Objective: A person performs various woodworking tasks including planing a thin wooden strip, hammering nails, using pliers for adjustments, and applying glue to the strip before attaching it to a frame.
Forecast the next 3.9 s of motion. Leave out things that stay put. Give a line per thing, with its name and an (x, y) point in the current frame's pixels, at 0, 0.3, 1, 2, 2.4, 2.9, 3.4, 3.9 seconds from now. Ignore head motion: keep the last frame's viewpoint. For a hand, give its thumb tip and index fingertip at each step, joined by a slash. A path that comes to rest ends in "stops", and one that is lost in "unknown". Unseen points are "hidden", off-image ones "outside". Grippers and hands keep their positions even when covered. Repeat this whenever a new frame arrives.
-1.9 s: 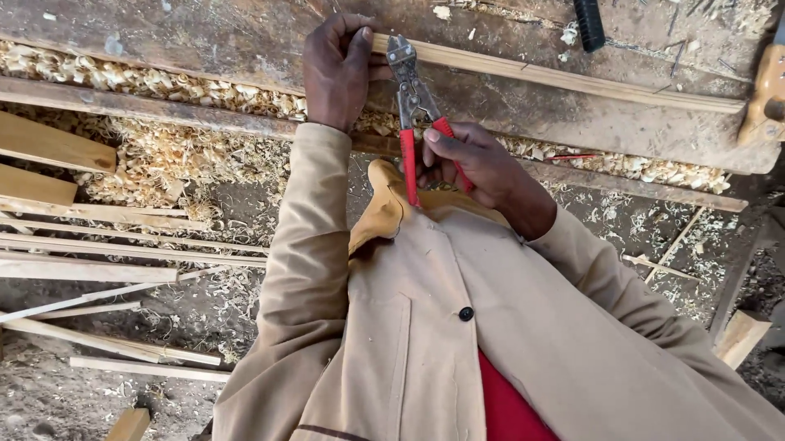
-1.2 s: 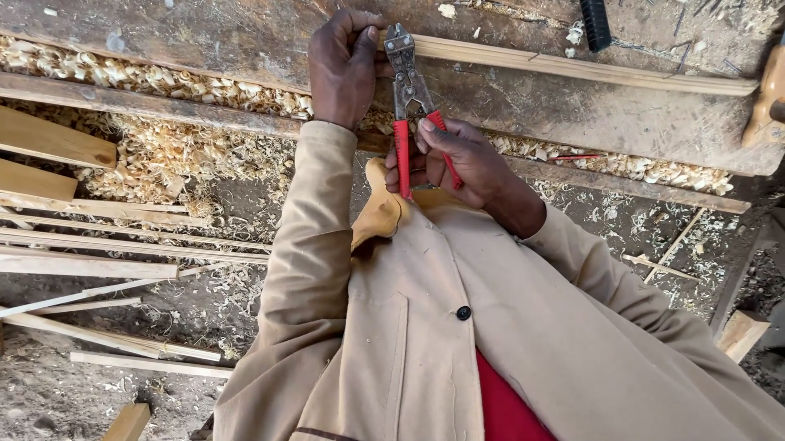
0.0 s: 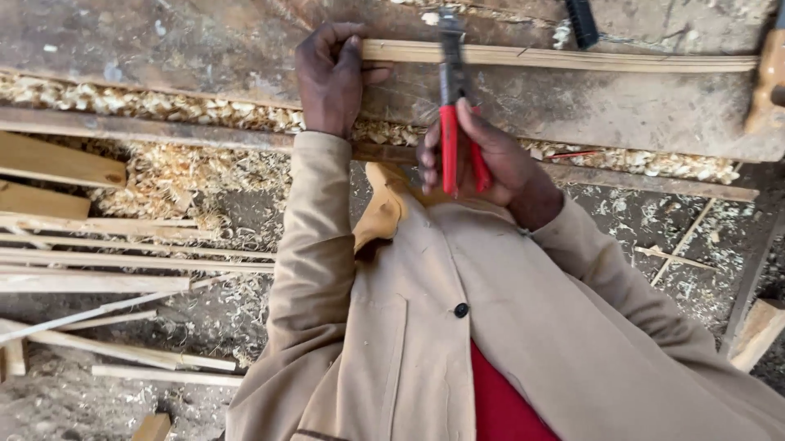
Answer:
thin wooden molding strip: (552, 59) (557, 51) (573, 45) (574, 39) (515, 53) (531, 57) (519, 60) (514, 58)
red-handled cutting pliers: (456, 104) (515, 122) (526, 110) (553, 92) (654, 110) (624, 125) (622, 118) (619, 112)
left hand: (359, 39)/(369, 35) (388, 36)/(378, 30) (387, 35)/(376, 32) (388, 26)/(380, 20) (335, 16)/(313, 8) (611, 65)/(581, 55) (594, 61)/(573, 55) (592, 60)/(577, 52)
right hand: (461, 109)/(438, 153) (503, 137)/(480, 160) (519, 125)/(509, 152) (546, 99)/(546, 138) (638, 110)/(604, 140) (608, 139)/(598, 167) (606, 133)/(589, 165) (605, 128)/(587, 158)

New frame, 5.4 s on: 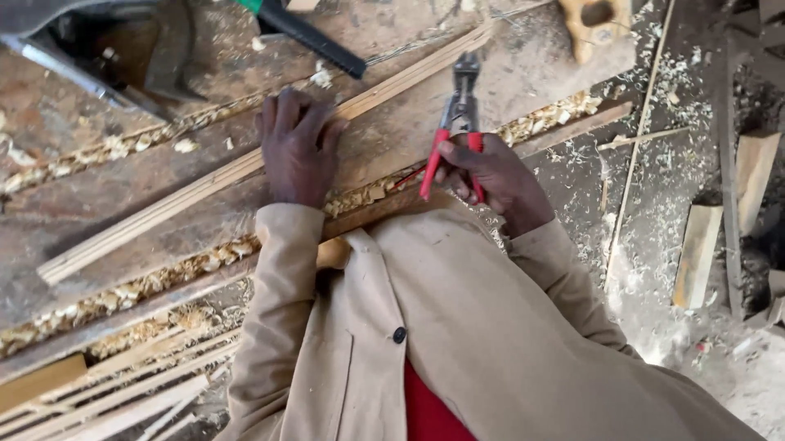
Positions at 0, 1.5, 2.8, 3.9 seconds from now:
thin wooden molding strip: (264, 157) (270, 151) (291, 144) (312, 167)
red-handled cutting pliers: (460, 123) (469, 98) (492, 82) outside
left hand: (350, 119)/(329, 122) (350, 112)/(329, 120) (365, 112)/(339, 107) (337, 143)/(335, 136)
right hand: (442, 146)/(441, 165) (457, 125)/(449, 135) (485, 87)/(472, 120) (498, 0)/outside

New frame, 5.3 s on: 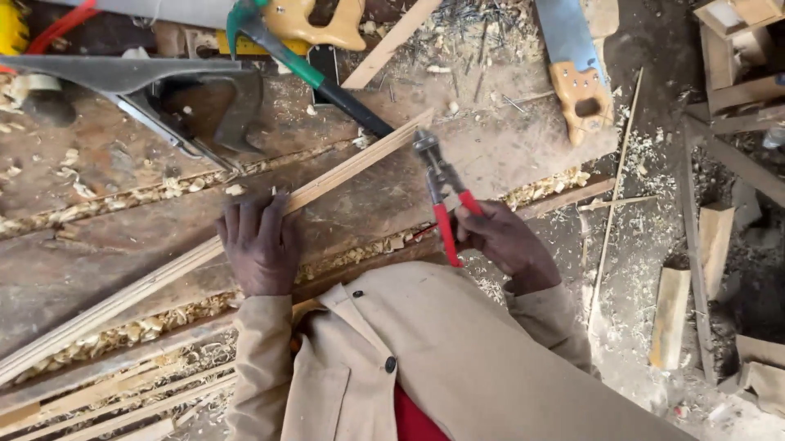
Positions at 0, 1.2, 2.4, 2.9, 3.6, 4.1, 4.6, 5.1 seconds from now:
thin wooden molding strip: (221, 243) (209, 239) hidden outside outside outside outside outside
red-handled cutting pliers: (444, 190) (433, 178) hidden hidden hidden hidden hidden hidden
right hand: (462, 208)/(462, 231) (444, 185)/(423, 220) (277, 148)/(299, 157) outside outside outside outside outside

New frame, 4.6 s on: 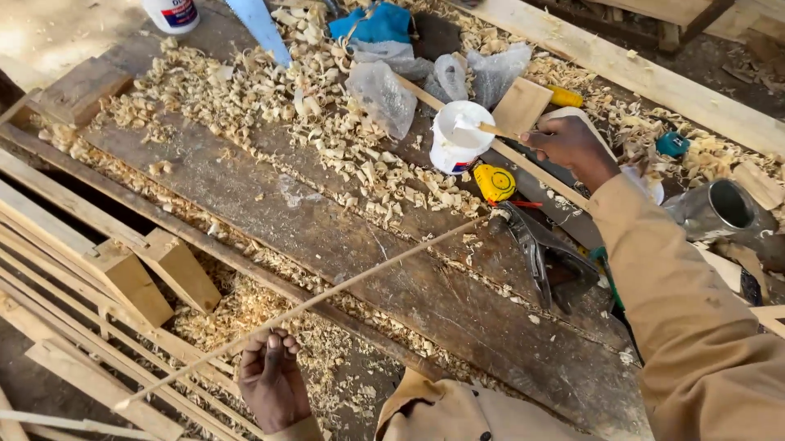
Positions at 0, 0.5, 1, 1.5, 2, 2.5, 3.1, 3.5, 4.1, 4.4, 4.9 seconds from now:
thin wooden molding strip: (307, 304) (372, 296) (285, 319) (259, 341) (243, 361) (245, 372) (264, 374) (266, 378) (267, 381) (263, 390) (277, 376)
wooden glue applicator stick: (493, 130) (511, 156) (514, 155) (458, 212) (445, 226) (424, 240) (389, 280) (361, 308) (343, 338) (391, 295) (444, 240)
left hand: (273, 342)/(270, 334) (276, 311)/(280, 322) (231, 324)/(235, 320) (237, 355)/(196, 382) (222, 392)/(211, 371) (221, 402)/(220, 385) (237, 410)/(237, 400) (247, 410)/(241, 401) (251, 413)/(239, 405) (249, 413)/(237, 407) (255, 407)/(245, 396)
right hand: (520, 136)/(529, 150) (530, 166)/(534, 175) (539, 171)/(542, 183) (482, 233)/(482, 235) (474, 235)/(481, 240) (455, 245)/(461, 249) (422, 281)/(422, 277) (412, 308)/(403, 302) (408, 338)/(386, 332) (440, 304)/(425, 292) (484, 262)/(471, 249)

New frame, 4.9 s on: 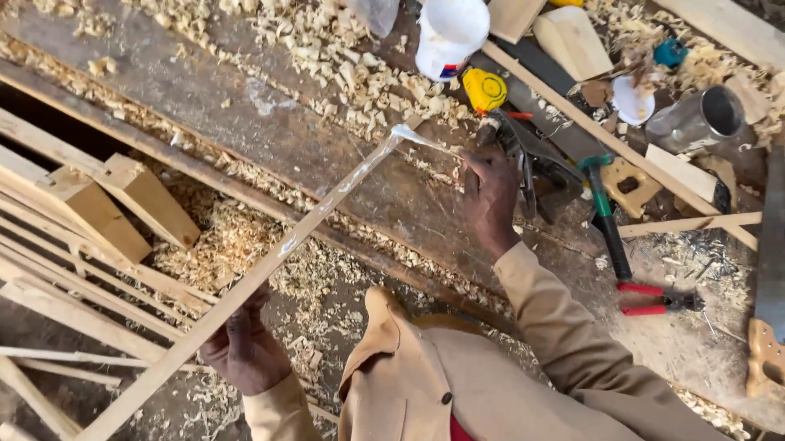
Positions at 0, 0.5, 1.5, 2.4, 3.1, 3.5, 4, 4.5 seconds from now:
thin wooden molding strip: (258, 276) (294, 229) (267, 270) (274, 275) (284, 267) (299, 261) (279, 280) (268, 279)
wooden glue applicator stick: (429, 143) (440, 129) (439, 134) (407, 177) (313, 278) (285, 316) (325, 277) (443, 132)
left hand: (237, 304)/(225, 293) (230, 303)/(232, 297) (239, 310)/(229, 306) (253, 309)/(242, 297) (256, 313)/(247, 307) (283, 302)/(270, 294) (264, 299)/(264, 295) (263, 301)/(250, 299)
right hand: (470, 166)/(458, 153) (481, 154)/(473, 139) (467, 155)/(466, 142) (435, 199)/(430, 183) (391, 272)/(356, 263) (369, 298)/(332, 301) (399, 269)/(366, 264) (474, 153)/(466, 139)

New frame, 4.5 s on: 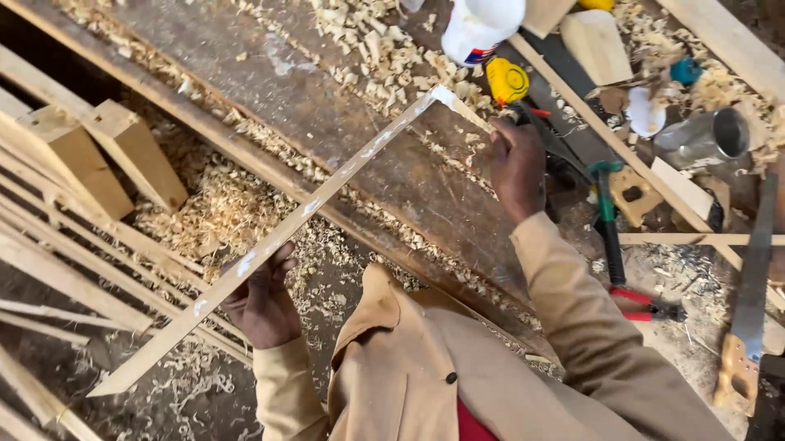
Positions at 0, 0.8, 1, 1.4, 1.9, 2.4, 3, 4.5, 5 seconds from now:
thin wooden molding strip: (272, 241) (281, 238) (284, 240) (285, 240) (289, 249) (318, 273) (362, 283) (414, 313) (408, 305)
wooden glue applicator stick: (466, 113) (462, 113) (460, 116) (451, 127) (430, 149) (411, 210) (463, 215) (458, 380) (468, 388)
left hand: (265, 264)/(252, 260) (262, 267)/(253, 271) (265, 268)/(256, 270) (267, 270)/(255, 274) (271, 274)/(258, 277) (310, 290)/(301, 291) (358, 298)/(352, 299) (419, 326)/(409, 306) (404, 324)/(401, 291)
right hand: (495, 139)/(489, 123) (482, 141)/(476, 127) (481, 144)/(476, 131) (470, 157)/(465, 146) (458, 184)/(449, 171) (464, 236)/(451, 220) (509, 252)/(491, 238) (544, 395)/(529, 384) (552, 394)/(546, 395)

